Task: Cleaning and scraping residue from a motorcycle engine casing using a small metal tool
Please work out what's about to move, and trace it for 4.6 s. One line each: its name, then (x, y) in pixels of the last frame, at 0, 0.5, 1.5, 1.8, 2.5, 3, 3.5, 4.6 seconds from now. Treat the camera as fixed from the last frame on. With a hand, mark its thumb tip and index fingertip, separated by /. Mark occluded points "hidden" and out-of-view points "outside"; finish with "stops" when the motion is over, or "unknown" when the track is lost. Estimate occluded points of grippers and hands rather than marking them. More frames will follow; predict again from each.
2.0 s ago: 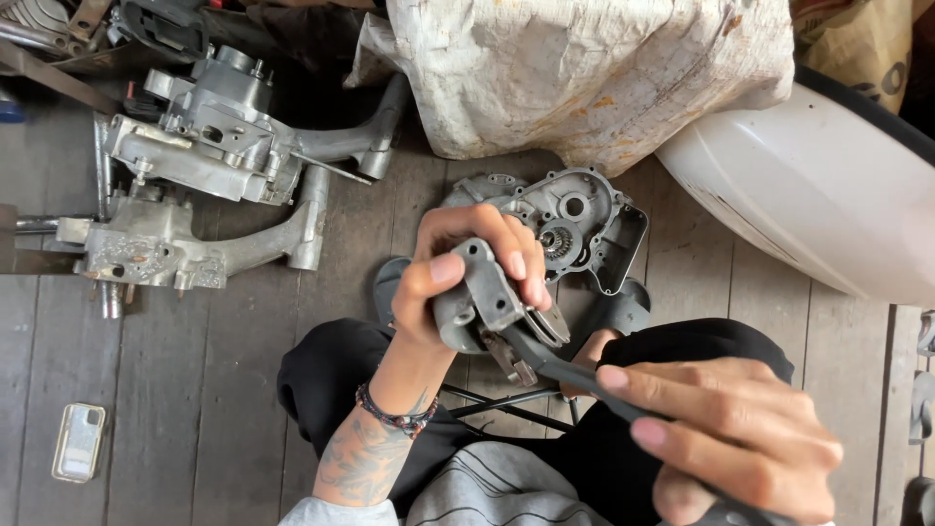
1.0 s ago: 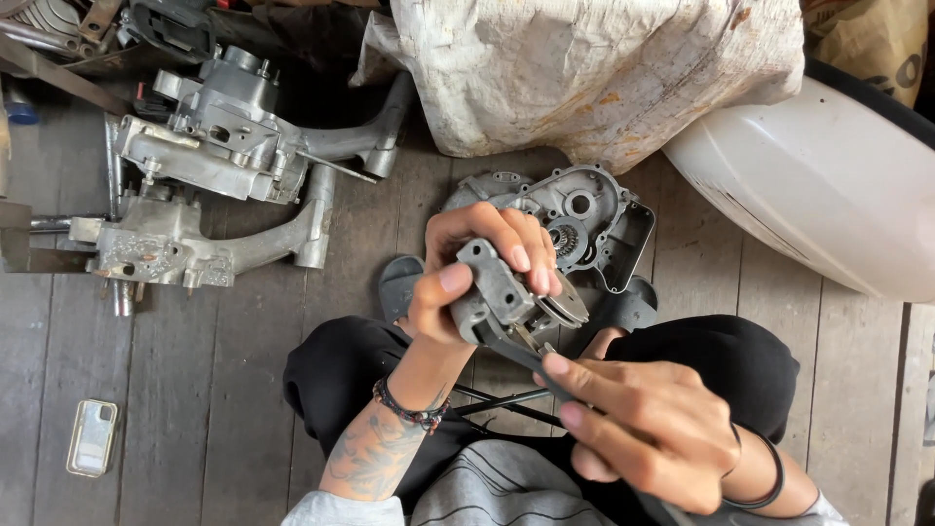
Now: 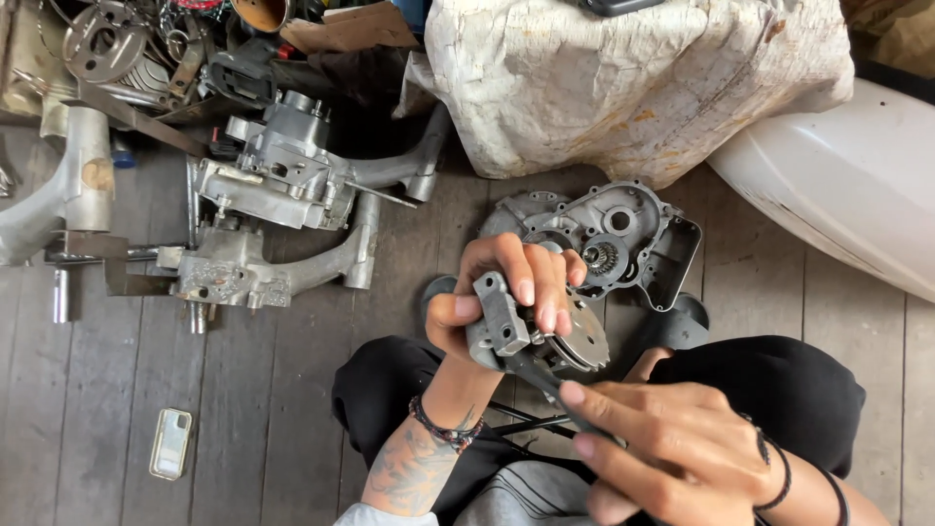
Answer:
grey metal engine part with pulley: (520, 326) (520, 323) (518, 324) (519, 331) (511, 328) (507, 324) (501, 337) (515, 340)
dark grey long-handled cleaning tool: (592, 428) (618, 426) (647, 424) (616, 418) (582, 423) (641, 428) hidden (572, 459)
left hand: (478, 303)/(521, 306) (480, 296)/(521, 298) (479, 300)/(518, 299) (484, 315)/(528, 313) (474, 311)/(517, 305) (471, 312)/(512, 304) (469, 335)/(524, 321) (485, 338)/(534, 330)
right hand: (599, 508)/(590, 442) (646, 472)/(638, 445) (620, 443)/(619, 417) (621, 468)/(621, 435) (567, 474)/(578, 440) (705, 495)/(701, 469) (641, 449)/(588, 393) (547, 427)/(566, 428)

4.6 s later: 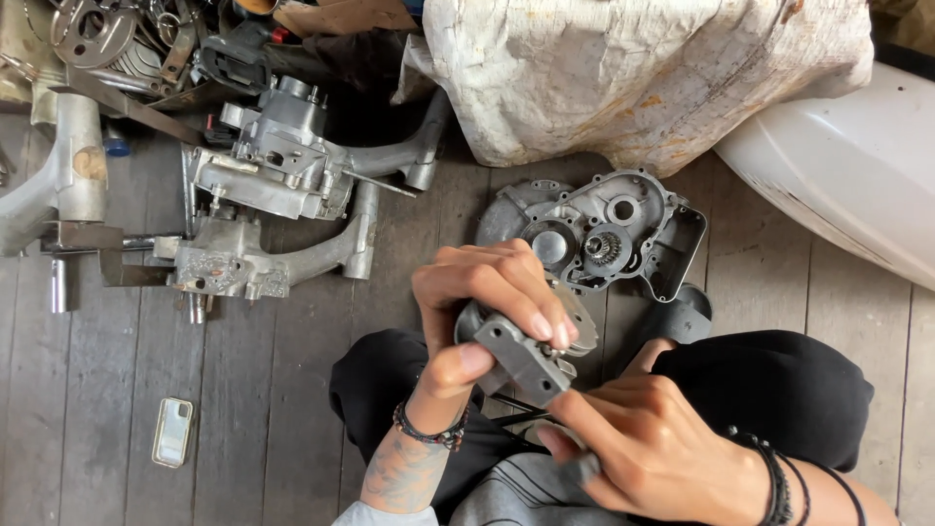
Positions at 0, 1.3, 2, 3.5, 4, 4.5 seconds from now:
grey metal engine part with pulley: (523, 348) (540, 332) (538, 342) (541, 303) (547, 307) (550, 309)
dark grey long-handled cleaning tool: (579, 462) (556, 413) (614, 423) (657, 429) (604, 421) (629, 426)
left hand: (492, 347)/(542, 336) (519, 324)/(570, 308) (519, 339)/(565, 323) (514, 277)/(549, 260) (529, 299)/(561, 280) (522, 290)/(562, 280)
right hand: (552, 429)/(572, 429) (536, 420)/(540, 363) (537, 400)/(559, 380) (539, 433)/(591, 421) (531, 398)/(565, 389) (548, 413)/(547, 375)

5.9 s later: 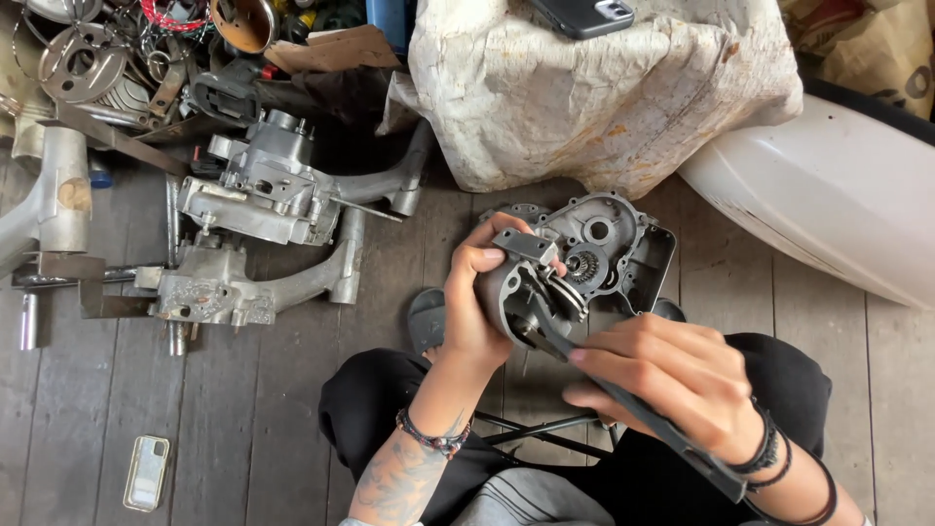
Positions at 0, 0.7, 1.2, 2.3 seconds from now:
grey metal engine part with pulley: (526, 289) (526, 311) (519, 309) (526, 316)
dark grey long-handled cleaning tool: (621, 396) (586, 401) (581, 405) (643, 406)
left hand: (499, 255)/(529, 241) (504, 266)/(535, 263) (491, 270)/(522, 261) (488, 298)/(521, 284)
right hand: (566, 392)/(578, 355) (564, 414)/(571, 391) (561, 426)/(566, 393) (621, 423)/(600, 366)

